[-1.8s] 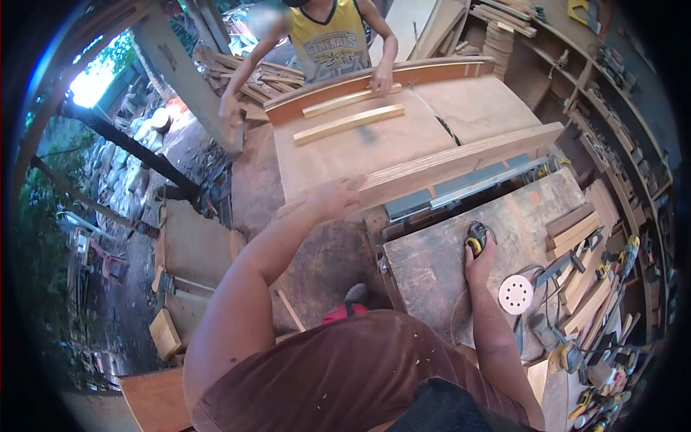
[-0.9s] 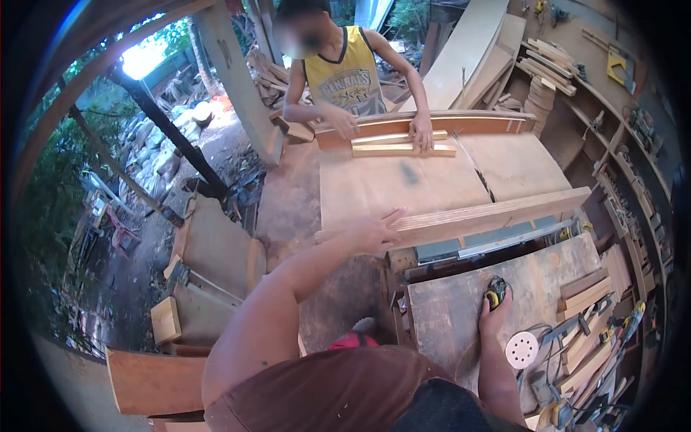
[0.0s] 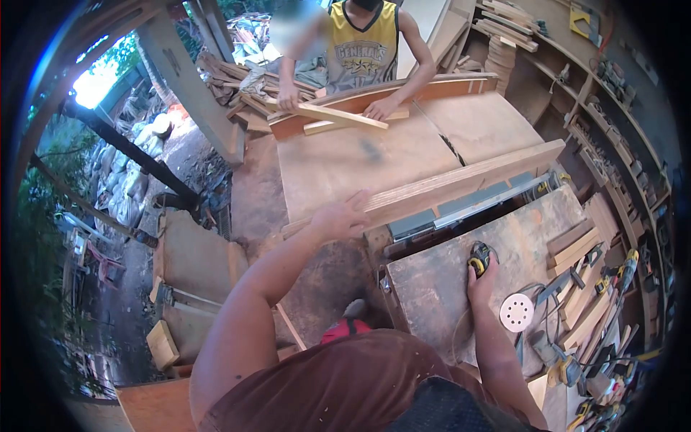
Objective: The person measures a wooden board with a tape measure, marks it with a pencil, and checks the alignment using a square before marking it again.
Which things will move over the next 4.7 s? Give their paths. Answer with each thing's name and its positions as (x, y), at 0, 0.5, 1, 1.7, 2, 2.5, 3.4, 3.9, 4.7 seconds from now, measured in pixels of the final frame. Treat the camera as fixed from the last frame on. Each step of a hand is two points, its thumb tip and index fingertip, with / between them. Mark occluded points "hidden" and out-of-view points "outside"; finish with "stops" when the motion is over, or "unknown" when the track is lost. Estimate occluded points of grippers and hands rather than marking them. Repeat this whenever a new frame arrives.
yellow and black tape measure: (479, 257) (480, 257) (480, 257) (484, 251) (475, 201) (495, 289) (507, 312) stops
right hand: (472, 266)/(492, 250) (472, 265)/(492, 250) (472, 265)/(492, 250) (476, 255)/(495, 242) (476, 198)/(483, 188) (491, 293)/(496, 274) (447, 278)/(477, 253) unknown

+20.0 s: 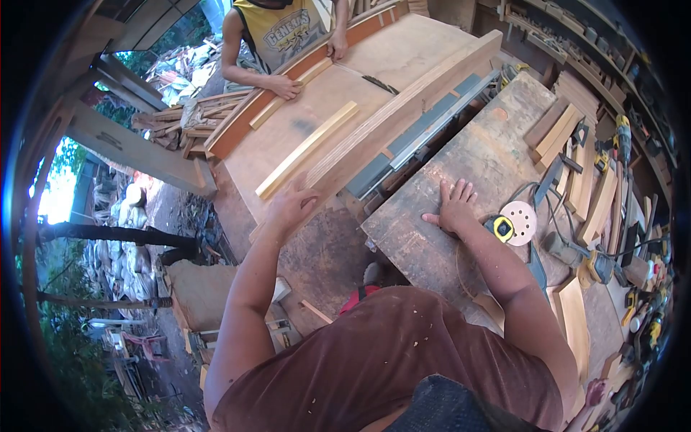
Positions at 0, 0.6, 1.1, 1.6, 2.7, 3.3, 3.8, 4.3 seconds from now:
yellow and black tape measure: (503, 228) (503, 228) (503, 228) (503, 228) (495, 227) (495, 265) (506, 278) (454, 284)
left hand: (313, 200)/(317, 193) (312, 200)/(317, 193) (313, 200)/(317, 193) (312, 200)/(317, 193) (292, 180)/(295, 172) (291, 172)/(294, 154) (295, 167)/(290, 146) (290, 201)/(279, 177)

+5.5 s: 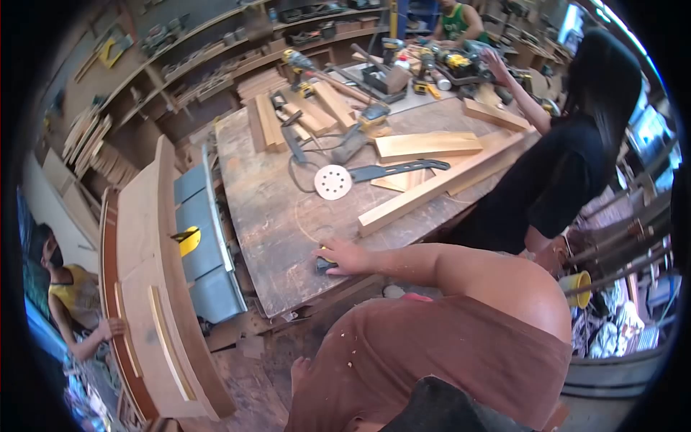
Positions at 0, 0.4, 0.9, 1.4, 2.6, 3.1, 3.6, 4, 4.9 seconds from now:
yellow and black tape measure: (325, 262) (323, 262) (322, 262) (318, 263) (317, 268) (317, 268) (317, 267) (317, 268) (341, 261)
left hand: (307, 356)/(307, 354) (303, 353)/(300, 350) (308, 358)/(309, 358) (307, 354)/(310, 356) (308, 367)/(301, 367) (308, 368)/(302, 368) (306, 364)/(300, 361) (236, 358)/(222, 355) (282, 335)/(291, 332)
right hand: (330, 268)/(316, 248) (328, 271)/(314, 251) (328, 270)/(312, 250) (326, 269)/(313, 250) (325, 268)/(310, 249) (325, 267)/(310, 249) (325, 268)/(310, 250) (325, 269)/(310, 251) (346, 265)/(330, 248)

